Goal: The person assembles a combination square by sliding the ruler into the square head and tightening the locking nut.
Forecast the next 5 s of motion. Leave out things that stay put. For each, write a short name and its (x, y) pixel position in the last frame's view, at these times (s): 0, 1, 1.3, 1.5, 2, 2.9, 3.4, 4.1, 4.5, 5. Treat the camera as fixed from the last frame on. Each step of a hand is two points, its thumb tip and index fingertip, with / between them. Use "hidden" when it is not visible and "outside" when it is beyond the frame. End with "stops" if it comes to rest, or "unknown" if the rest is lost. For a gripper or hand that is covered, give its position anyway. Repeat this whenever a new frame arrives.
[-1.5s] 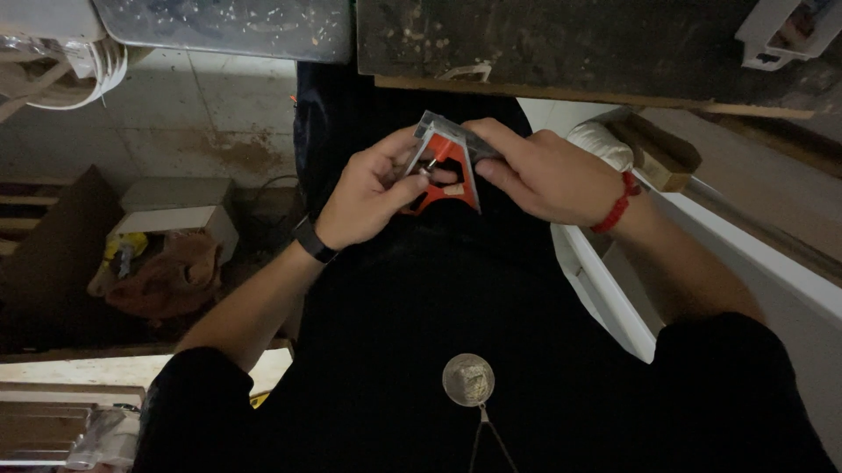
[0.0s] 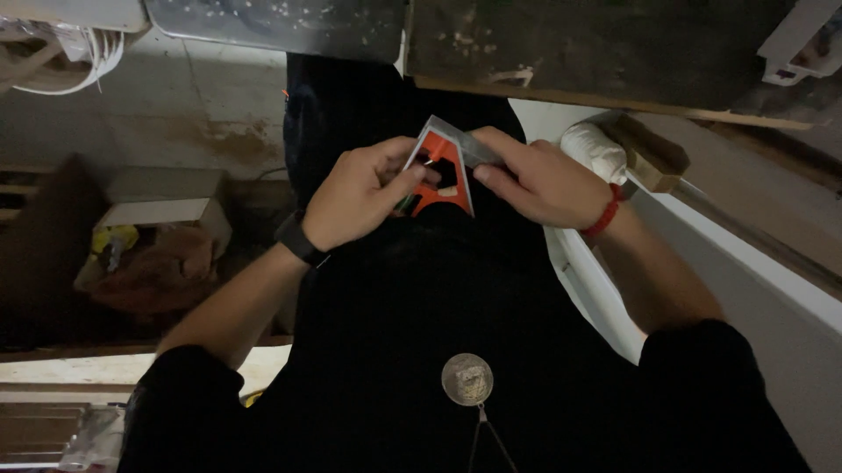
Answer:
orange combination square head: (439, 158) (386, 136) (446, 127) (508, 139) (604, 143) (575, 142) (526, 141) (509, 144) (521, 144) (559, 226)
steel ruler: (479, 151) (424, 131) (485, 120) (549, 131) (643, 135) (610, 126) (562, 123) (540, 118) (553, 113) (652, 245)
left hand: (421, 173)/(439, 151) (365, 145)/(378, 95) (429, 134)/(433, 84) (482, 159)/(497, 87) (574, 161)/(592, 99) (561, 164)/(550, 138) (519, 168)/(515, 141) (494, 168)/(504, 147) (502, 169)/(509, 144) (534, 214)/(558, 200)
right hand: (481, 168)/(460, 151) (399, 152)/(410, 156) (460, 145)/(470, 151) (522, 157)/(532, 164) (623, 160)/(633, 168) (591, 155)/(601, 158) (549, 158)/(551, 156) (544, 137)/(560, 158) (564, 139)/(575, 153) (662, 230)/(636, 197)

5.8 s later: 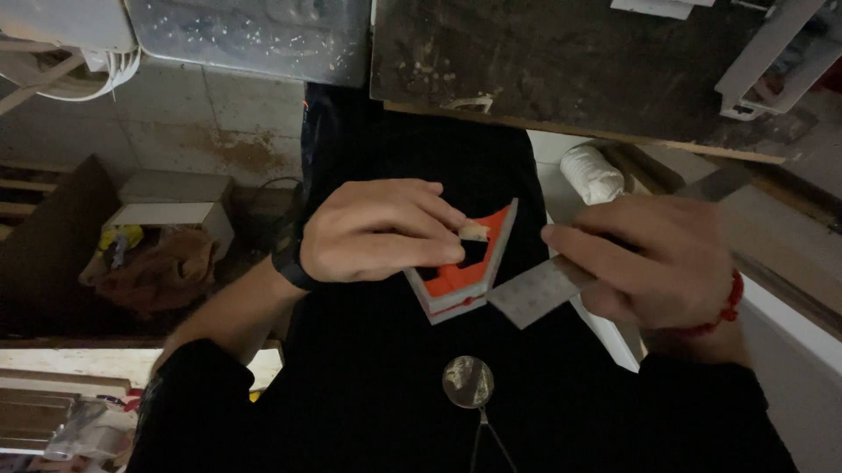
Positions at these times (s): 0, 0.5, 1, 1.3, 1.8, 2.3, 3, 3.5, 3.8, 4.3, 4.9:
orange combination square head: (460, 273) (462, 287) (454, 302) (458, 308) (456, 314) (452, 326) (444, 334) (445, 344) (434, 335) (459, 329) (470, 291)
steel ruler: (543, 288) (547, 307) (549, 301) (544, 301) (537, 315) (529, 327) (518, 332) (518, 339) (530, 354) (544, 355) (549, 314)
left hand: (448, 255)/(454, 248) (440, 269)/(455, 262) (435, 287)/(446, 278) (429, 295)/(450, 285) (439, 301)/(449, 287) (438, 304)/(446, 302) (421, 305)/(437, 306) (437, 319)/(437, 316) (426, 302)/(427, 303) (446, 296)/(454, 299) (454, 262)/(460, 260)
right hand: (564, 249)/(551, 236) (577, 257)/(558, 254) (590, 263)/(573, 258) (565, 266)/(564, 261) (552, 280)/(549, 269) (535, 309)/(540, 281) (501, 314)/(530, 294) (516, 310)/(533, 301) (528, 335)/(544, 291) (553, 321)/(566, 303) (580, 320)/(597, 287)

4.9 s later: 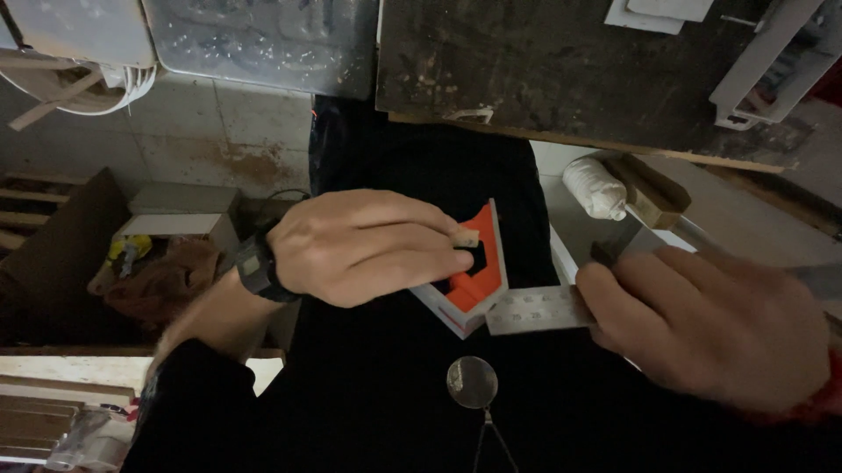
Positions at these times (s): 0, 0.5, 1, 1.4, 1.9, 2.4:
orange combination square head: (474, 282) (474, 296) (472, 298) (459, 293) (436, 292) (437, 291)
steel ruler: (550, 309) (543, 302) (532, 298) (510, 290) (487, 288) (484, 286)
left hand: (459, 256)/(464, 253) (454, 272)/(463, 269) (449, 274)/(469, 270) (435, 275)/(455, 270) (442, 305)/(462, 273) (443, 282)/(465, 274)
right hand: (579, 315)/(595, 282) (551, 280)/(573, 269) (526, 289)/(542, 266) (519, 273)/(520, 263) (501, 269)/(478, 264) (490, 267)/(486, 265)

